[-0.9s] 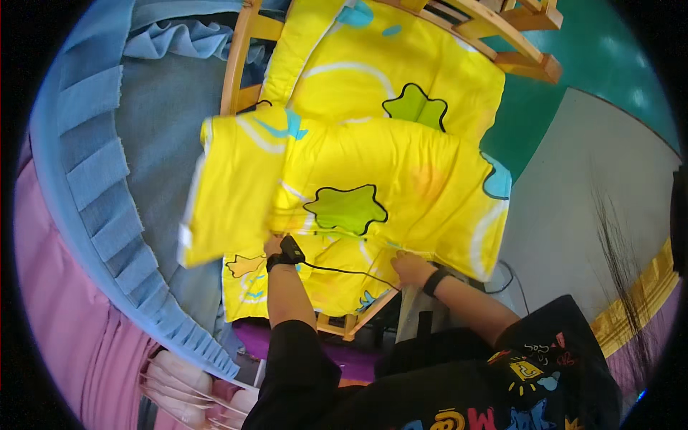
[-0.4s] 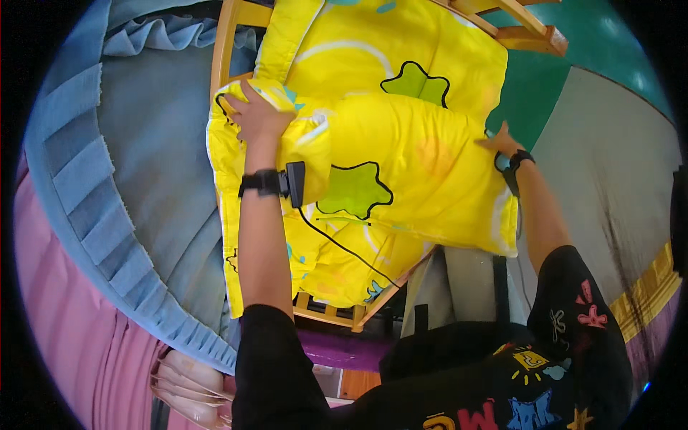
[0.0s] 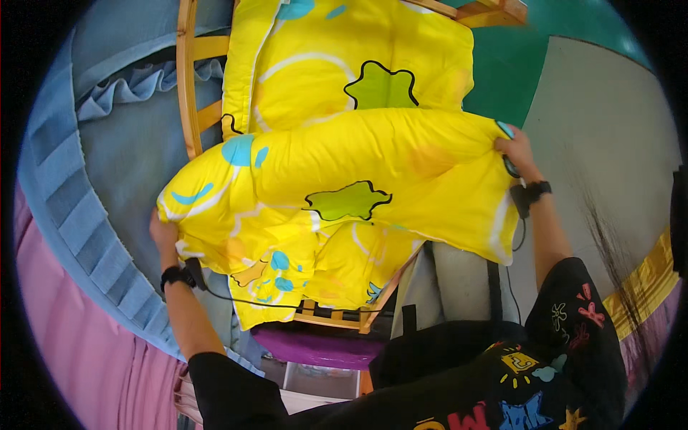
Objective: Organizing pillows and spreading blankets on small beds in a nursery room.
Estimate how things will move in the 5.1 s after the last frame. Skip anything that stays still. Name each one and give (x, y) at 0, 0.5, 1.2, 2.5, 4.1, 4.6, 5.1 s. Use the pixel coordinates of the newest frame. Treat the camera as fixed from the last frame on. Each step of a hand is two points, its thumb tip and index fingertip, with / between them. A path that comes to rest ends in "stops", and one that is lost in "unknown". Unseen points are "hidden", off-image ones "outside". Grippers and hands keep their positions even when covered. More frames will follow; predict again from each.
yellow star-patterned blanket: (344, 199) (359, 162) (339, 166) (325, 287) (324, 287) (344, 269) (314, 292)
left hand: (170, 211)/(164, 202) (150, 141)/(129, 136) (180, 152)/(173, 147) (336, 328)/(330, 324) (378, 344)/(376, 341) (374, 331)/(373, 329) (373, 328)/(371, 329)
right hand: (497, 146)/(495, 138) (560, 131)/(570, 126) (464, 180)/(463, 159) (368, 303)/(367, 298) (204, 317)/(202, 299) (311, 288)/(302, 279) (238, 306)/(239, 304)

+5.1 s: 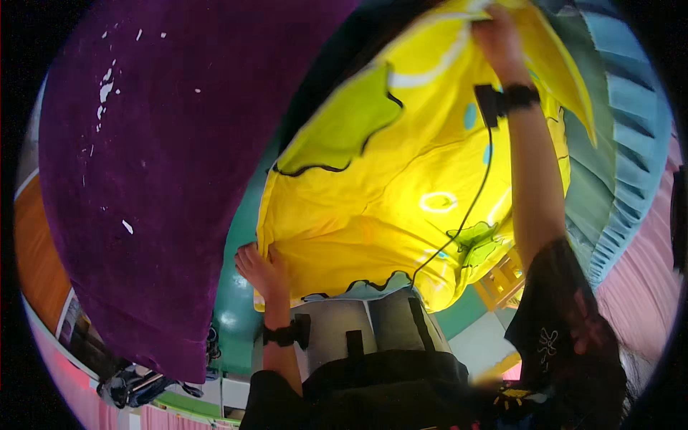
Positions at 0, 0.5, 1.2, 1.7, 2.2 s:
yellow star-patterned blanket: (414, 177) (409, 178) (437, 186) (457, 210) (461, 240)
left hand: (272, 257)/(265, 252) (328, 217)/(315, 205) (248, 248)/(243, 245) (361, 260)/(354, 262) (369, 280)/(372, 252)
right hand: (477, 22)/(468, 17) (454, 42)/(439, 45) (426, 320)/(423, 322) (396, 349)/(392, 346) (378, 351)/(376, 348)

